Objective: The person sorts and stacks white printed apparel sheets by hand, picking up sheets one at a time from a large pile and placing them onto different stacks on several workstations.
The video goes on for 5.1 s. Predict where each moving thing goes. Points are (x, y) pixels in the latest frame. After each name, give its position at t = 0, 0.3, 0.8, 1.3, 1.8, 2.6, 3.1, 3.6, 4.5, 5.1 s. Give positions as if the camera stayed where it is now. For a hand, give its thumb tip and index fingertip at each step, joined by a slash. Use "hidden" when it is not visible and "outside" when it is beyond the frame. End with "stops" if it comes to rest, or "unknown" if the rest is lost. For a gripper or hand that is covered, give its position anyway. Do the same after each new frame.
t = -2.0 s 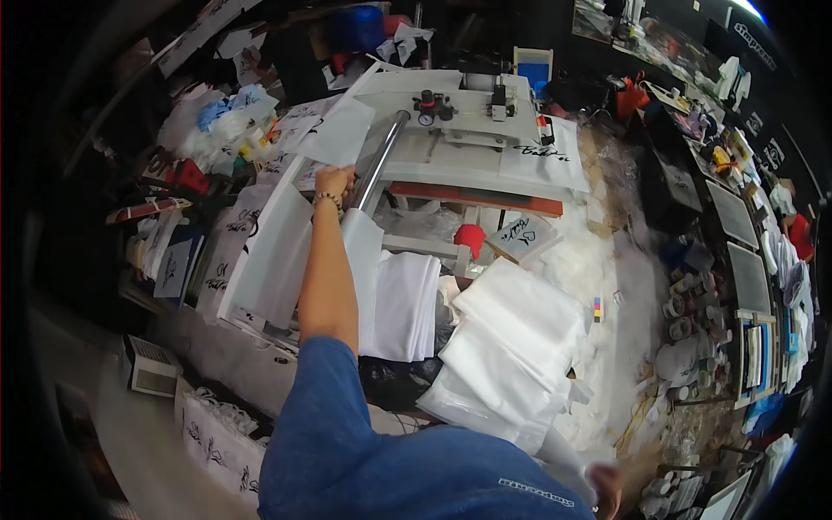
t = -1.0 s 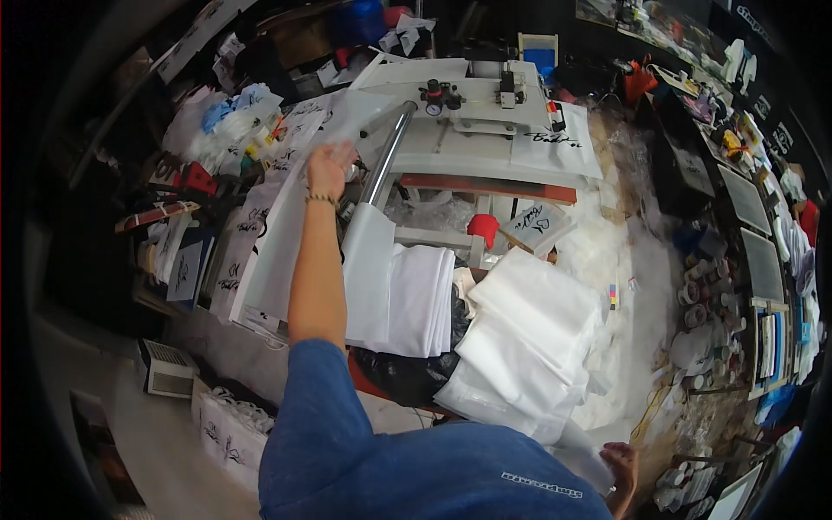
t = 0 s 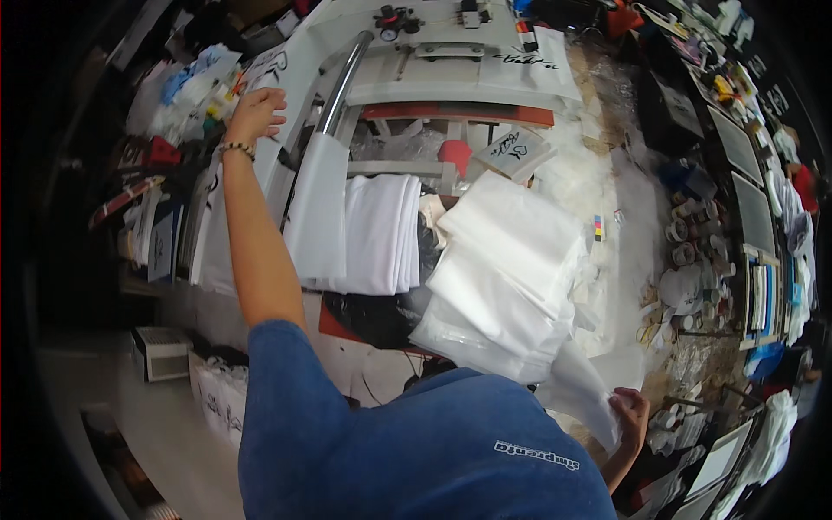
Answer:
stack of blank white sheets: (585, 387) (596, 387) (642, 390) (652, 411) (681, 414) (685, 467) outside (662, 517) (666, 512) outside
blank white sheet: hidden hidden hidden hidden hidden hidden hidden hidden (693, 488) (668, 508)
left hand: (287, 95)/(286, 96) (432, 248)/(425, 257) (577, 345)/(578, 341) (629, 376)/(634, 369) (687, 383)/(693, 377) (701, 451)/(706, 447) unknown
right hand: (611, 399)/(615, 391) (627, 398)/(629, 389) (659, 434)/(664, 423) (644, 465)/(659, 447) (661, 453)/(659, 442) (674, 482)/(674, 488) outside outside outside outside

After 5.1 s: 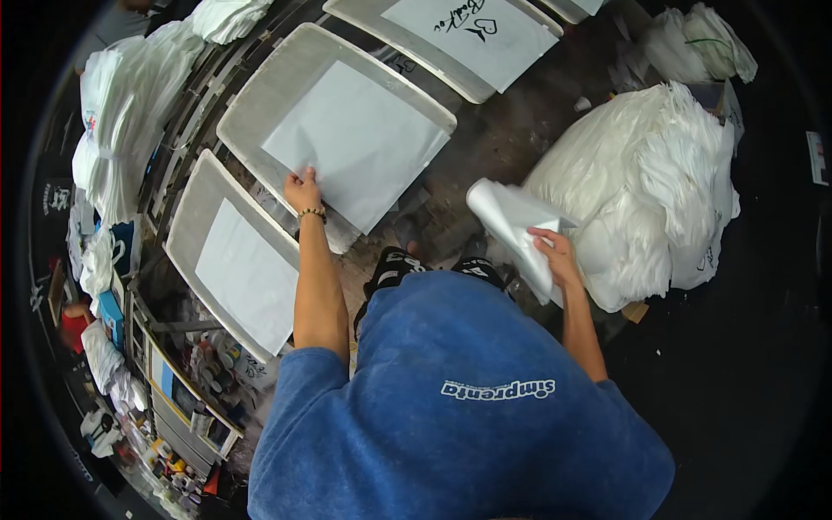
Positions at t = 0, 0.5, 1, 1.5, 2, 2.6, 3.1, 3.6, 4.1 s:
stack of blank white sheets: (520, 231) (441, 201) (435, 205) (433, 212) (439, 211) (443, 210) (475, 198) (536, 183) (618, 123)
left hand: (309, 164)/(302, 170) (302, 174)/(294, 179) (305, 175)/(296, 179) (304, 104)/(294, 97) (290, 107)/(285, 106) (383, 135)/(372, 107) unknown
right hand: (532, 238)/(527, 230) (434, 188)/(433, 185) (415, 178)/(420, 180) (420, 183)/(426, 186) (425, 178)/(429, 182) (426, 189)/(433, 186) (483, 215)/(488, 207) (575, 206)/(576, 192) (656, 179)/(657, 160)

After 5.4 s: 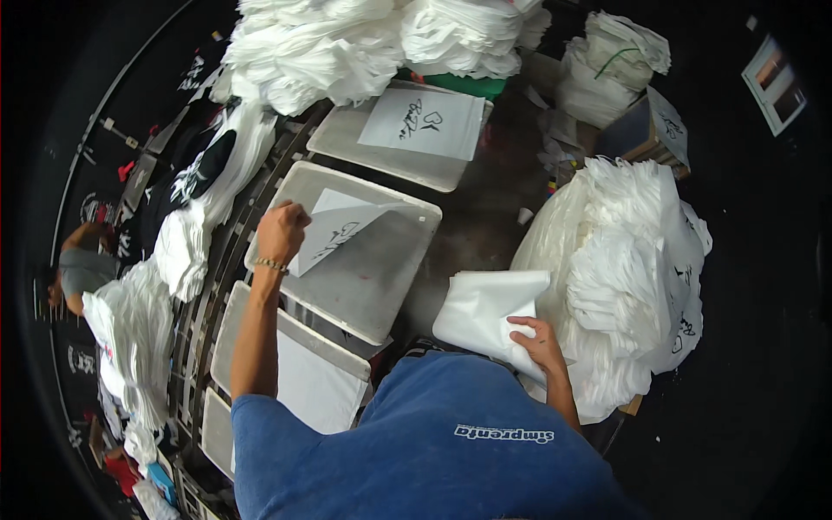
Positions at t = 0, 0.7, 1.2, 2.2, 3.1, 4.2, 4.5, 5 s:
stack of blank white sheets: (491, 316) (500, 293) (524, 225) (527, 193) (501, 218) (530, 173) (522, 171) (520, 154)
white sheet with black logo: (335, 227) (359, 251) (352, 229) (352, 229) (302, 208) (436, 66) (422, 119) (425, 124)
left hand: (303, 217)/(301, 219) (413, 205)/(410, 198) (457, 139)/(437, 120) (412, 171)/(399, 165) (260, 222)/(262, 219) (422, 84)/(430, 71) (461, 148)/(460, 136) (478, 170)/(486, 184)
right hand: (513, 333)/(510, 319) (523, 317)/(521, 303) (557, 244)/(555, 236) (554, 203)/(547, 197) (523, 208)/(516, 200) (547, 173)/(541, 167) (544, 170)/(537, 164) (552, 135)/(541, 134)

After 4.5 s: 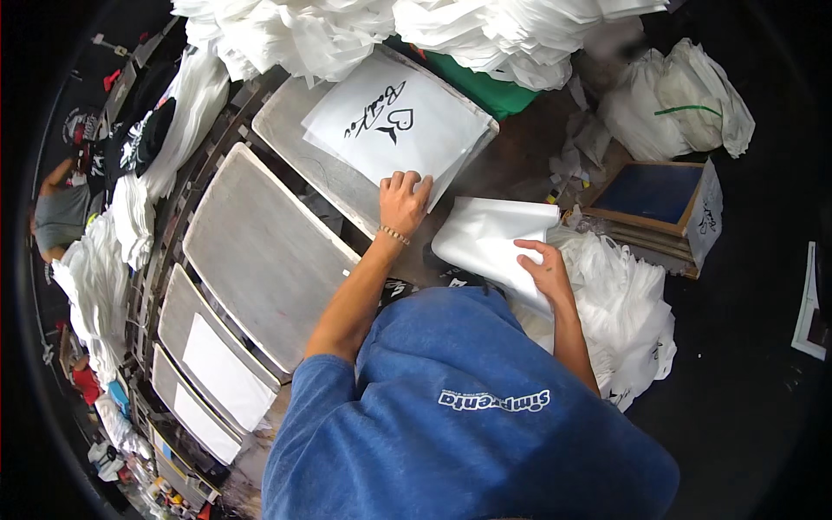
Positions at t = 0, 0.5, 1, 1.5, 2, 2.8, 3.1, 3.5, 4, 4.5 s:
stack of blank white sheets: (494, 243) (489, 251) (302, 321) (315, 284) (330, 288) (385, 323) (374, 319) stops
blank white sheet: hidden hidden hidden hidden (273, 281) (300, 266) (299, 270) stops
left hand: (428, 189)/(432, 174) (437, 229)/(446, 238) (237, 321)/(225, 298) (260, 274)/(260, 276) (239, 268)/(239, 272) (258, 286)/(248, 283) (258, 289)/(249, 286) (258, 290)/(249, 287) (259, 292)/(250, 290) (275, 243)/(257, 226)
right hand: (522, 255)/(519, 241) (529, 282)/(517, 269) (409, 348)/(399, 330) (354, 292)/(352, 259) (383, 308)/(379, 296) (386, 310)/(383, 300) (359, 299)/(363, 296) (356, 293)/(362, 293) (357, 294)/(365, 294) (360, 298)/(368, 301)

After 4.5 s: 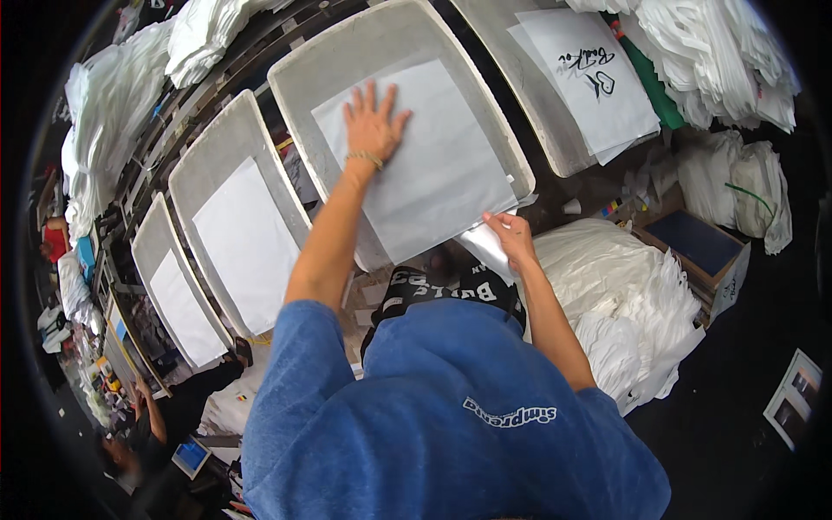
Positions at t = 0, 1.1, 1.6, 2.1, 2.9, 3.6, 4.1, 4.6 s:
stack of blank white sheets: (489, 244) (570, 319) (272, 393) (247, 458) (239, 486) (204, 482) (155, 449) (134, 374)
blank white sheet: (416, 159) (430, 146) (430, 146) hidden hidden hidden hidden hidden
left hand: (409, 113)/(394, 85) (380, 89)/(347, 81) (288, 316)/(325, 279) (274, 434)/(269, 422) (264, 476)/(261, 468) (217, 480)/(216, 474) (160, 452)/(159, 448) (133, 367)/(130, 364)
right hand: (486, 213)/(485, 221) (656, 286)/(648, 262) (305, 419)/(277, 414) (239, 453)/(244, 469) (222, 481)/(222, 496) (195, 481)/(189, 486) (156, 455)/(150, 451) (140, 374)/(140, 363)

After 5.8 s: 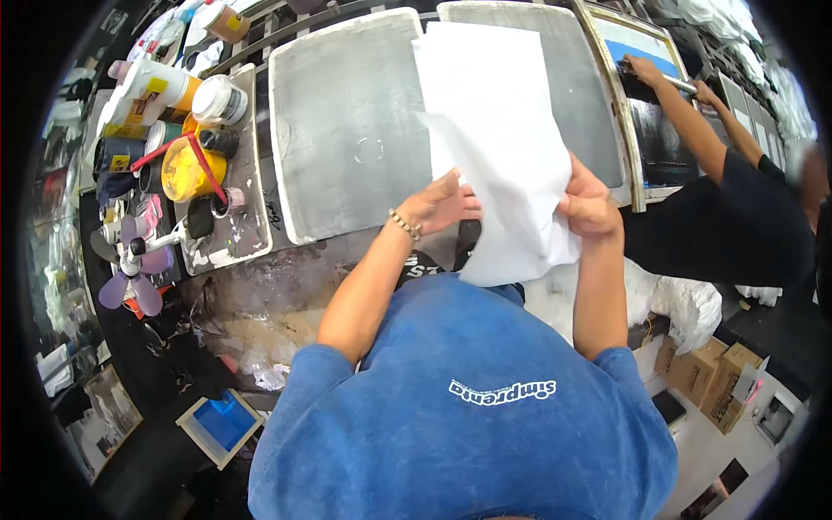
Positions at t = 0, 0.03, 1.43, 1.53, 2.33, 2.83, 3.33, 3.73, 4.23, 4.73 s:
stack of blank white sheets: (484, 84) (484, 84) (484, 84) (484, 84) (484, 84) (484, 84) (464, 94) (496, 88) (517, 113) (510, 118)
blank white sheet: (510, 201) (482, 204) (357, 156) stops
left hand: (449, 176)/(477, 156) (436, 176)/(475, 157) (310, 132)/(301, 133) (310, 131)/(301, 133) (368, 150)/(362, 129) (394, 95)/(379, 66) (458, 169)/(437, 133) (463, 170)/(472, 151) (533, 187)/(532, 180) (379, 126)/(351, 105)
right hand: (557, 192)/(542, 159) (538, 189)/(517, 150) (424, 205)/(448, 212) (425, 204)/(448, 212) (427, 205)/(447, 212) (432, 209)/(453, 215) (522, 159)/(554, 146) (530, 160)/(551, 142) (589, 164)/(588, 143) (575, 178)/(575, 151)

